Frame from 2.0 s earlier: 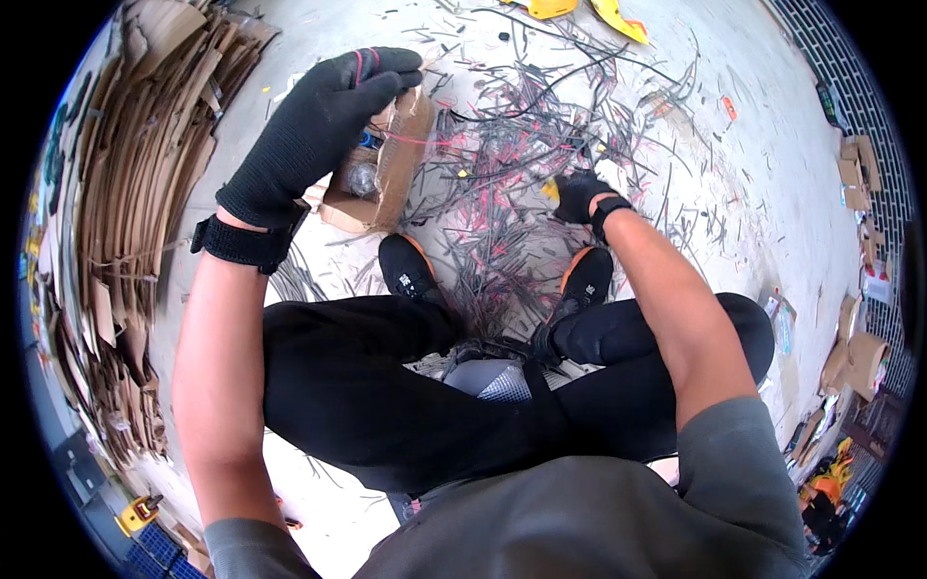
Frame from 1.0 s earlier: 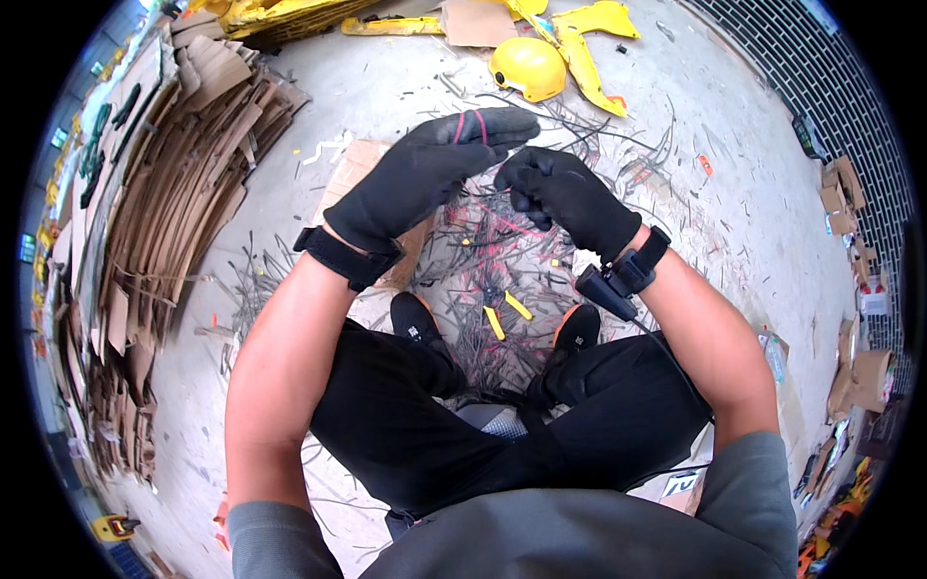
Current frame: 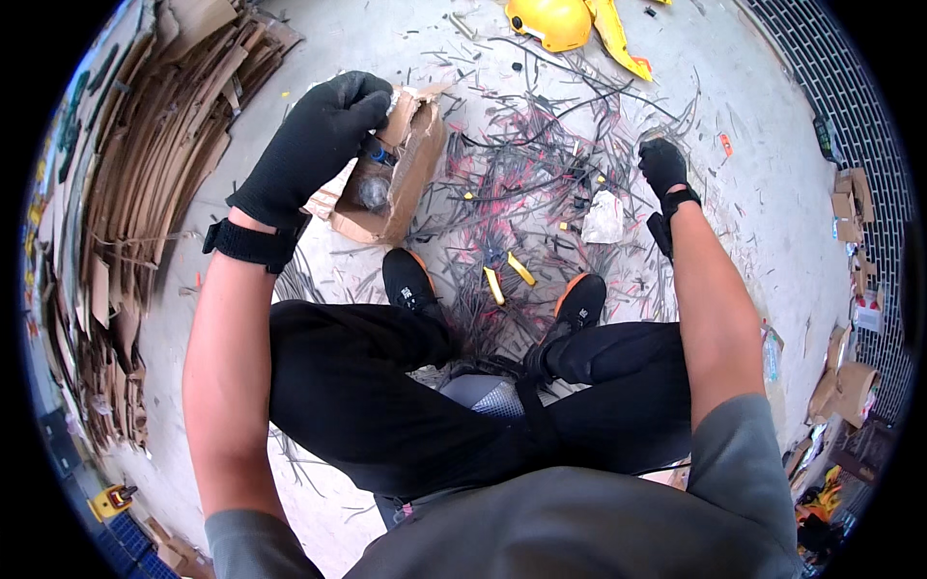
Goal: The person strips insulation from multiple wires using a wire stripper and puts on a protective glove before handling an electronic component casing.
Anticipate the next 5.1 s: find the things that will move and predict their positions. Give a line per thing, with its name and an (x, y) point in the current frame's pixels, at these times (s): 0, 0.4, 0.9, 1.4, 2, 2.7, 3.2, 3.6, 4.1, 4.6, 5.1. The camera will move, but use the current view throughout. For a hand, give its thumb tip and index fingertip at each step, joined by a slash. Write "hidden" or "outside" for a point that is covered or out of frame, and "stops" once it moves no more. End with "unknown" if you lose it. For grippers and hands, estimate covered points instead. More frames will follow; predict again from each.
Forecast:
thin red wire: hidden hidden hidden hidden (555, 172) (565, 178) (550, 157) (500, 134) (506, 145) (524, 146) (545, 146)
left hand: (384, 99)/(387, 96) (405, 141)/(402, 108) (414, 142)/(418, 111) (425, 137)/(427, 104) (547, 194)/(539, 227) (514, 184)/(540, 169) (429, 149)/(454, 141) (460, 104)/(443, 105) (472, 122)/(450, 128) (477, 128)/(464, 121) (498, 148)/(495, 132)
right hand: (637, 150)/(642, 154) (609, 180)/(616, 185) (517, 146)/(510, 136) (516, 137)/(511, 131) (586, 174)/(573, 154) (590, 206)/(576, 178) (644, 190)/(629, 169) (669, 161)/(654, 158) (695, 121)/(690, 103) (577, 205)/(566, 142) (597, 159)/(587, 153)

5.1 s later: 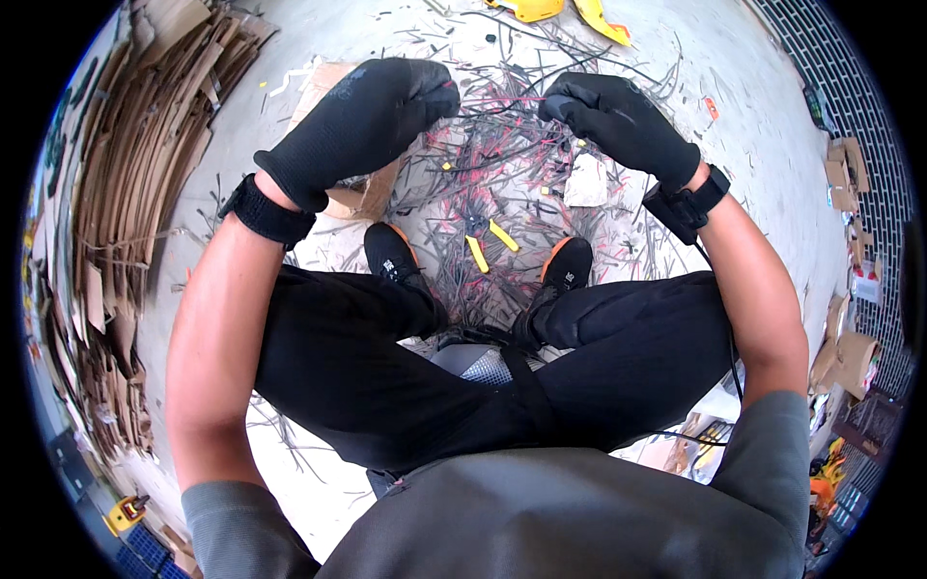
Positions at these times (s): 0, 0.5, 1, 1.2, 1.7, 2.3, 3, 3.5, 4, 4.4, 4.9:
yellow-handled wire stripper: (484, 237) (484, 237) (484, 237) (484, 237) (475, 238) (482, 222) (571, 70) (571, 74) (552, 74) stops
thin red wire: (503, 98) (482, 92) (461, 86) (422, 82) (430, 79) (437, 64) outside (521, 21) (515, 42) (518, 48) hidden
left hand: (450, 101)/(450, 88) (361, 100)/(360, 113) (450, 100)/(457, 99) (400, 102)/(395, 115) (400, 99)/(394, 113) (402, 92)/(401, 98) (446, 18)/(448, 31) (513, 27)/(511, 41) (511, 51)/(506, 64) (517, 56)/(508, 74) (515, 61)/(516, 76)
right hand: (560, 108)/(551, 105) (612, 102)/(618, 106) (477, 89)/(476, 81) (493, 80)/(493, 83) (479, 253)/(495, 223) (486, 240)/(499, 216) (569, 103)/(570, 120) (562, 102)/(567, 117) (546, 106)/(546, 101) stops

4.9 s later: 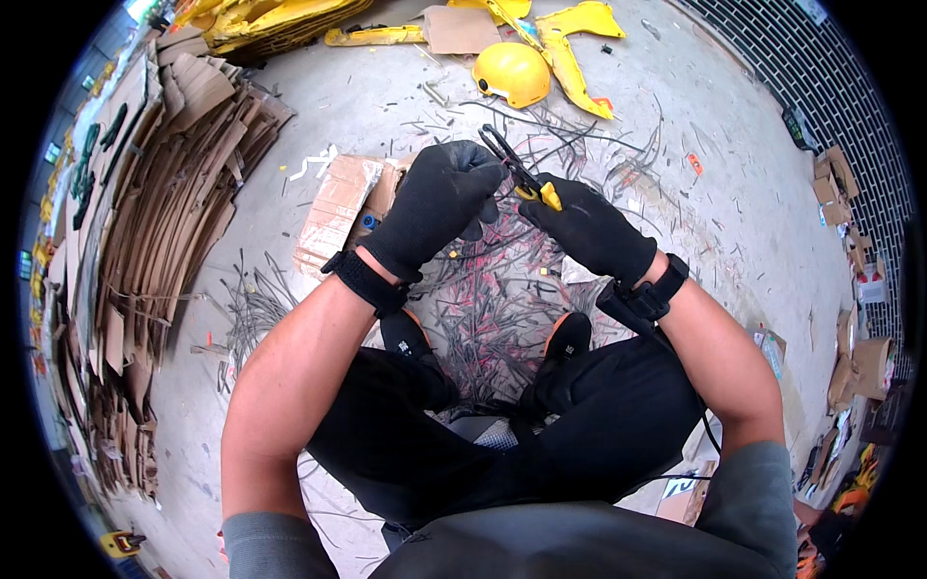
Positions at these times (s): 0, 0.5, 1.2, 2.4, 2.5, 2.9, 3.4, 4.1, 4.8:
yellow-handled wire stripper: (532, 187) (530, 188) (529, 191) (558, 169) (636, 151) (621, 154) (579, 181) (575, 178) (564, 187)
thin red wire: hidden hidden hidden hidden hidden (509, 140) (498, 142) (499, 167) (505, 170)
left hand: (501, 169)/(503, 181) (499, 170)/(501, 181) (498, 173)/(498, 186) (524, 185)/(518, 198) (533, 201)/(525, 211) (494, 162)/(503, 178) (485, 164)/(497, 174) (492, 180)/(491, 185) (491, 195)/(487, 199)
right hand: (529, 209)/(528, 201) (527, 211)/(528, 203) (525, 211)/(528, 191) (548, 183)/(540, 179) (592, 153)/(582, 152) (592, 159)/(580, 159) (567, 202)/(561, 182) (562, 197)/(553, 187) (554, 211)/(541, 196)

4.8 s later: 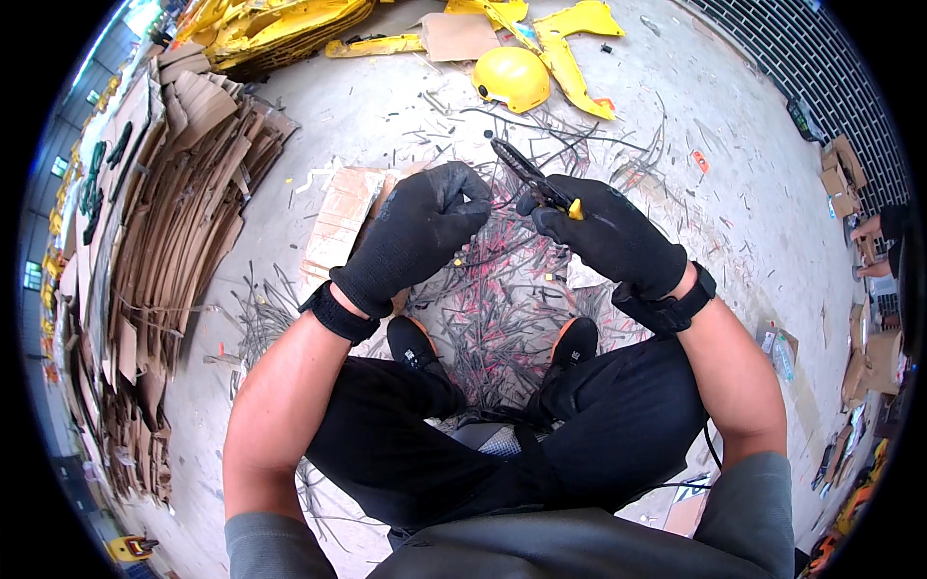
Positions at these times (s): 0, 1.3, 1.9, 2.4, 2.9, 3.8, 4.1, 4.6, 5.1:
yellow-handled wire stripper: (552, 195) (539, 215) (540, 213) (543, 211) (532, 215) (530, 223) (545, 217) (542, 224) (538, 223)
left hand: (481, 207)/(477, 210) (478, 194)/(468, 201) (467, 189)/(465, 198) (475, 191)/(464, 204) (485, 203)/(483, 211) (489, 222)/(491, 204) (505, 205)/(493, 210) (505, 215)/(498, 209) (507, 215)/(492, 213)
right hand: (544, 220)/(532, 205) (541, 238)/(539, 224) (542, 239)/(539, 221) (546, 232)/(545, 214) (532, 239)/(527, 213) (531, 242)/(522, 214) (540, 235)/(534, 224) (535, 238)/(528, 218) (530, 240)/(527, 216)

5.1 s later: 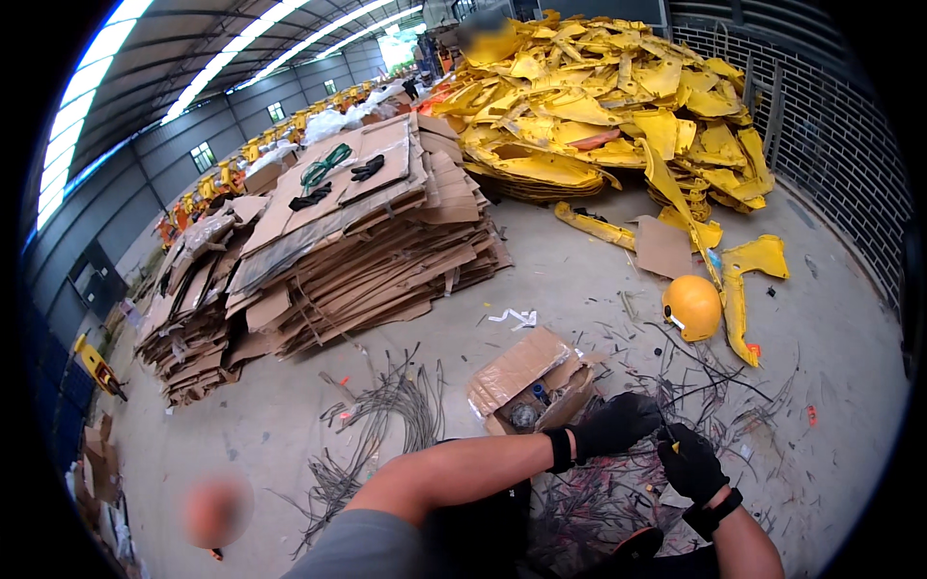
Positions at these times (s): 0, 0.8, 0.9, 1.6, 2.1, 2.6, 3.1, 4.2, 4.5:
yellow-handled wire stripper: (672, 440) (666, 432) (666, 435) (659, 437) (660, 433) (738, 405) (683, 430) (673, 435) (672, 436)
left hand: (657, 426)/(647, 421) (654, 419)/(646, 426) (654, 421)/(644, 428) (651, 423)/(646, 430) (628, 426)/(637, 424) (657, 435)/(656, 443) (650, 405)/(650, 412) (656, 425)/(649, 434) (656, 425)/(648, 436)
right hand: (661, 449)/(667, 432) (658, 446)/(661, 433) (659, 448)/(661, 435) (655, 451)/(661, 435) (657, 445)/(661, 429) (721, 411)/(716, 414) (678, 446)/(681, 431) (666, 451)/(670, 438) (665, 451)/(670, 439)

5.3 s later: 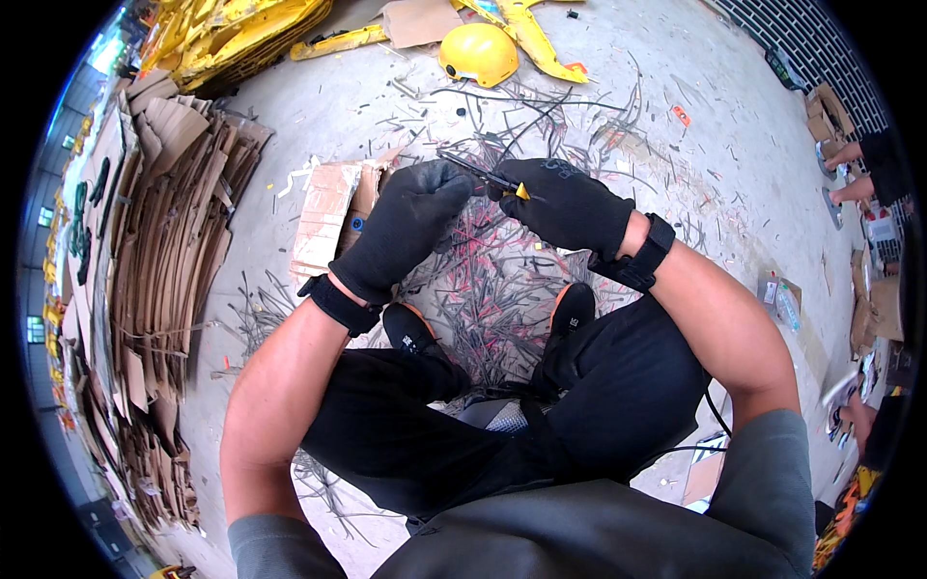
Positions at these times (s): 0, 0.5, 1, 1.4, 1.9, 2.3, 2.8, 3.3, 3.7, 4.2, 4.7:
yellow-handled wire stripper: (505, 184) (505, 173) (510, 165) (514, 159) (580, 127) (546, 146) (545, 188) (540, 204) (551, 117) (484, 183) (490, 165)
thin red wire: hidden hidden hidden (487, 190) (444, 187) (444, 181) (436, 178) (430, 188) (429, 188) (460, 195) (458, 187)
left hand: (468, 186)/(472, 201) (468, 175)/(477, 187) (475, 179)/(475, 197) (476, 184)/(475, 198) (429, 178)/(443, 194) (427, 176)/(442, 183) (418, 173)/(436, 182) (418, 179)/(427, 189) (419, 178)/(427, 191) (447, 197)/(449, 214) (439, 187)/(442, 205)
right hand: (510, 204)/(500, 186) (501, 195)/(504, 187) (514, 192)/(508, 180) (514, 185)/(509, 171) (571, 147)/(576, 149) (541, 166)/(539, 152) (548, 203)/(550, 187) (551, 216)/(553, 201) (535, 139)/(540, 122) (474, 207)/(446, 155) (482, 182)/(485, 171)

